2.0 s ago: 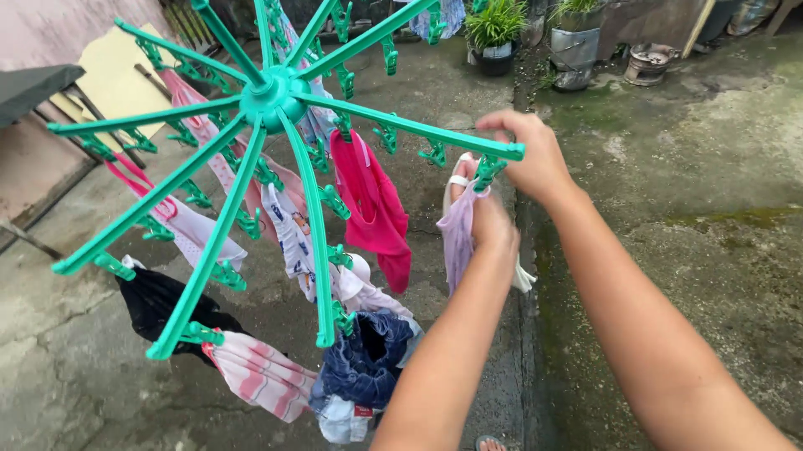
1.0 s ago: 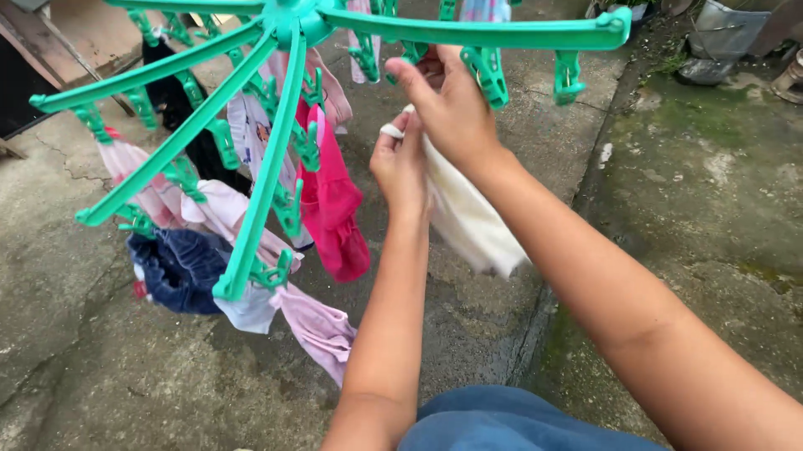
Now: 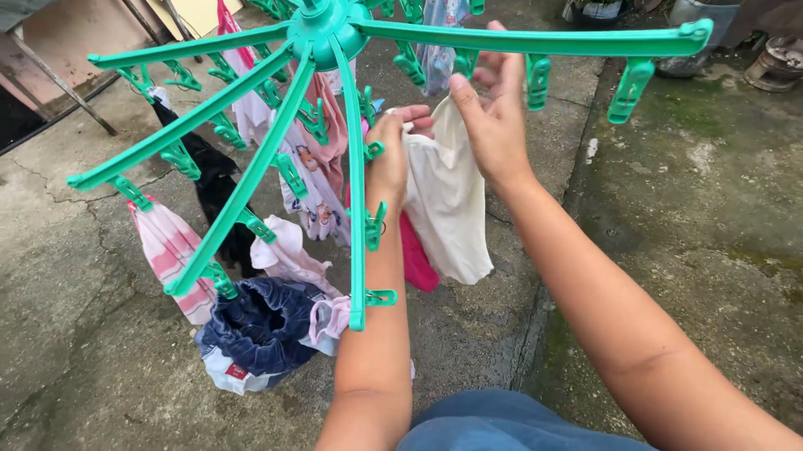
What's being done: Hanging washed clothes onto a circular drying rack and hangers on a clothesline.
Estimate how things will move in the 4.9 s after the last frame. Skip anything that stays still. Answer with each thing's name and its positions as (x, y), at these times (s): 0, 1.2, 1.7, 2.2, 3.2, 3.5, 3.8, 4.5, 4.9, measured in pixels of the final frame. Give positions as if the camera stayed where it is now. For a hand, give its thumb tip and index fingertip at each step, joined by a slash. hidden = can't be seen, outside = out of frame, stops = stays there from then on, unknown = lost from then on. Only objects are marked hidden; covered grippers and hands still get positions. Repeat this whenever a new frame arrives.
green circular clip drying rack: (326, 30) (344, 35) (315, 46) (353, 104) stops
white camisole: (449, 194) (420, 207) (411, 226) (423, 168) stops
light pink pants with dark spots: hidden hidden hidden hidden outside outside outside (372, 424) (470, 411)
left hand: (396, 117)/(422, 109) (408, 105)/(369, 75) (386, 142)/(361, 130) (442, 315)/(432, 289) outside outside outside (328, 445)/(323, 384) (425, 352)/(405, 350)
right hand: (458, 84)/(478, 52) (390, 78)/(380, 60) (430, 168)/(410, 131) (435, 288)/(452, 262) outside outside outside (419, 402)/(401, 387) (520, 333)/(523, 320)

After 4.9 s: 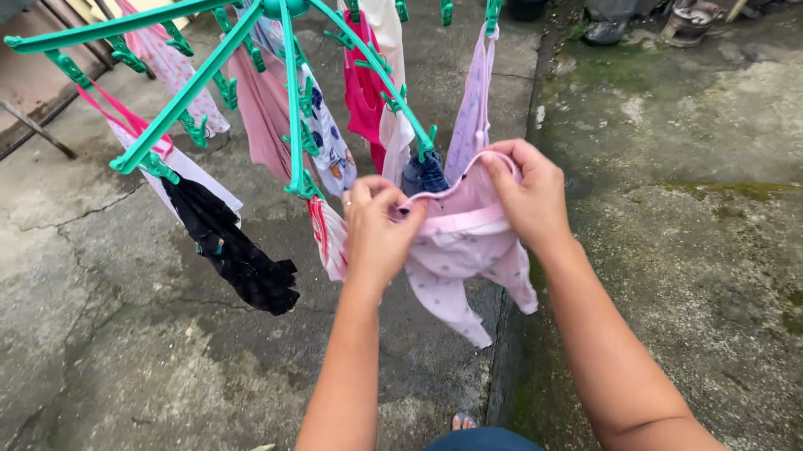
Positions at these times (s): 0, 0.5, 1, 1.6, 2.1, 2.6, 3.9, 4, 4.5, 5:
green circular clip drying rack: (279, 6) (279, 6) (279, 6) (279, 6) outside outside hidden hidden hidden hidden
light pink pants with dark spots: (462, 241) (434, 210) (405, 198) (401, 174) (365, 120) (370, 133) hidden hidden hidden hidden
left hand: (417, 207)/(400, 211) (399, 164)/(381, 148) (379, 170)/(376, 162) (360, 111)/(350, 112) (343, 59)/(347, 61) (341, 57)/(346, 61) (241, 436)/(236, 423) outside outside outside
right hand: (487, 160)/(489, 154) (455, 145)/(456, 142) (405, 163)/(407, 147) (339, 90)/(370, 50) (353, 33)/(351, 25) (349, 42)/(344, 35) outside/(217, 446) outside outside outside

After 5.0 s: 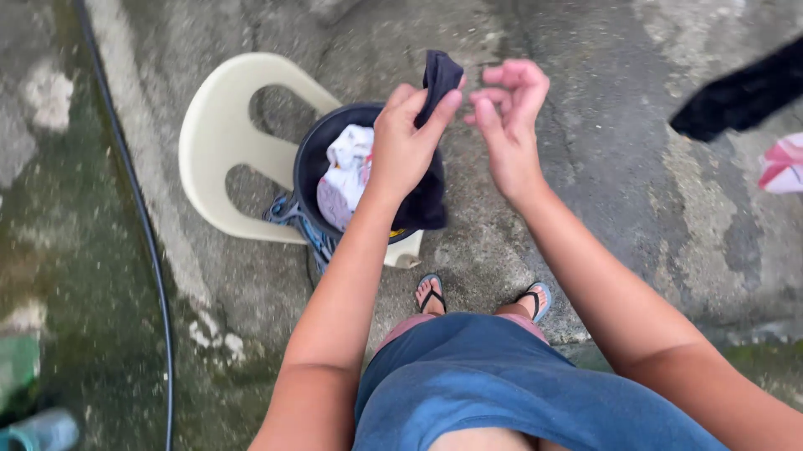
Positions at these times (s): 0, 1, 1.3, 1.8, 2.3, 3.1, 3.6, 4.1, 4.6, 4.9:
dark charcoal underwear: (429, 157) (799, 352) (748, 296) (783, 264) outside outside outside outside outside outside
left hand: (456, 100)/(453, 78) (715, 225)/(699, 252) (702, 220)/(701, 212) (783, 265)/outside outside/(780, 261) outside outside outside outside outside
right hand: (469, 109)/(502, 72) (748, 270)/(762, 240) (683, 296)/(695, 282) (742, 246)/(789, 231) outside outside outside unknown

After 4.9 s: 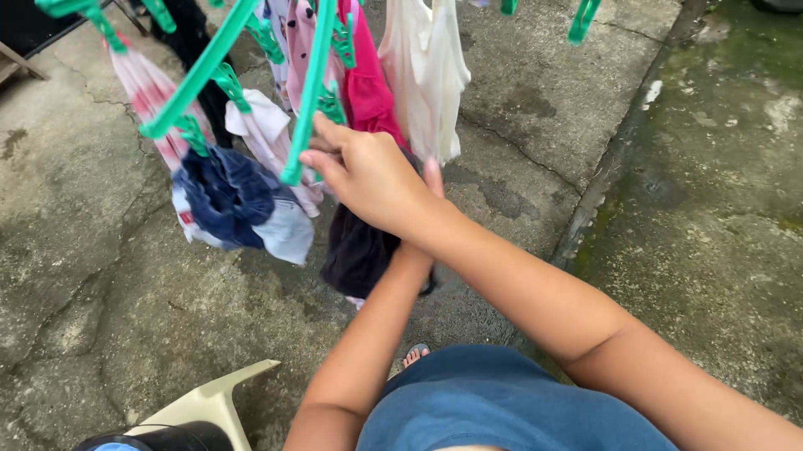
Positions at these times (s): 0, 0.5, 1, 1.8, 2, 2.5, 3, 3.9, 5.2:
green circular clip drying rack: (301, 19) (312, 3) (312, 3) outside outside outside outside outside (420, 3)
dark charcoal underwear: (364, 244) (313, 158) (334, 161) (408, 198) (389, 108) (397, 123) (406, 93) (395, 110) (422, 122)
left hand: (443, 172)/(421, 152) (271, 132)/(302, 143) (367, 113)/(350, 143) (371, 114)/(369, 115) (368, 51)/(372, 50) (359, 11)/(338, 6) (364, 27)/(365, 27) (360, 62)/(360, 16) (371, 240)/(376, 230)
right hand: (311, 154)/(325, 129) (398, 111)/(430, 50) (453, 92)/(458, 66) (372, 26)/outside (362, 14)/(362, 1) outside outside outside (370, 236)/(377, 195)

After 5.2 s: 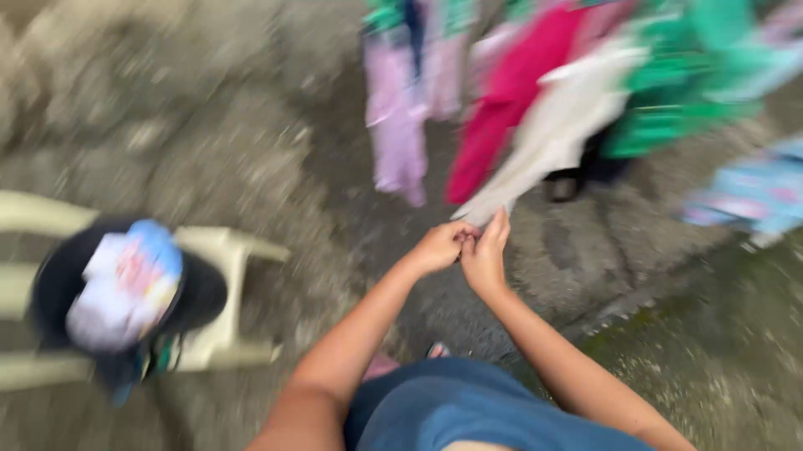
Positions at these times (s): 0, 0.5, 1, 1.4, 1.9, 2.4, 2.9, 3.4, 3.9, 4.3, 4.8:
pink cartoon-print shorts: (133, 268) (133, 268) (128, 305) (69, 317) (99, 296) (267, 283) (305, 312) (297, 317) (320, 311) (358, 322) (419, 250)
left hand: (466, 240)/(474, 235) (195, 286)/(200, 276) (124, 347)/(127, 340) (68, 328)/(33, 308) (40, 305)/(30, 292) (213, 297)/(233, 257) (274, 331)/(289, 264) (286, 241)/(273, 217) (281, 268)/(291, 266) (369, 264)/(378, 256) (456, 135)/(458, 133)
right hand: (469, 236)/(501, 205) (215, 286)/(218, 244) (128, 316)/(106, 298) (25, 318)/(24, 307) (28, 270)/(41, 259) (270, 283)/(280, 269) (315, 316)/(326, 290) (254, 386)/(292, 385) (368, 315)/(386, 324) (373, 282)/(392, 258) (454, 160)/(503, 140)

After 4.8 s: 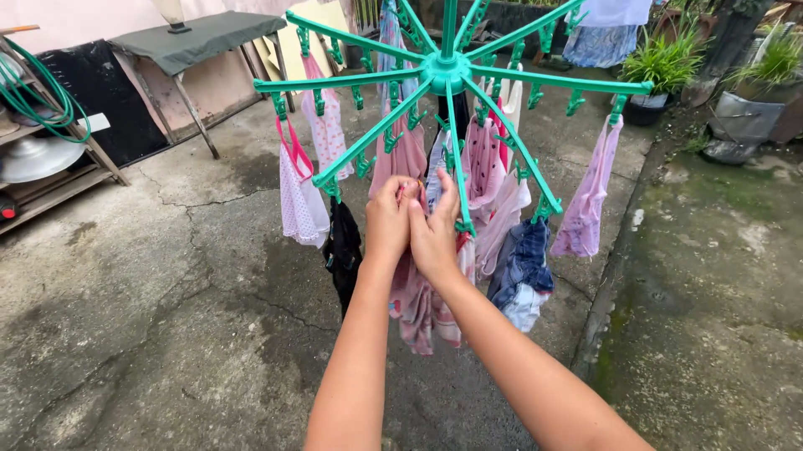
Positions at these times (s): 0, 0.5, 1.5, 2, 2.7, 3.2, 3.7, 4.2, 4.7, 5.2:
green circular clip drying rack: (445, 71) (445, 71) (445, 71) (447, 91) (452, 98) (442, 96) (422, 93) (425, 80) stops
pink cartoon-print shorts: (424, 288) (348, 267) (351, 185) (350, 163) (350, 154) (362, 159) (355, 146) (369, 181) (384, 136) (384, 136)
left hand: (411, 188)/(411, 189) (357, 193)/(360, 193) (336, 126)/(332, 121) (346, 87)/(350, 84) (372, 97)/(374, 103) (376, 99)/(378, 104) (373, 92)/(375, 96) (380, 97)/(381, 93) (378, 178)/(376, 173) (284, 275)/(289, 262)
right hand: (418, 203)/(438, 180) (377, 212)/(390, 192) (352, 131)/(375, 113) (371, 78)/(392, 70) (387, 90)/(393, 86) (387, 89)/(393, 85) (373, 86)/(380, 80) (374, 106)/(390, 96) (384, 187)/(375, 186) (294, 280)/(291, 268)

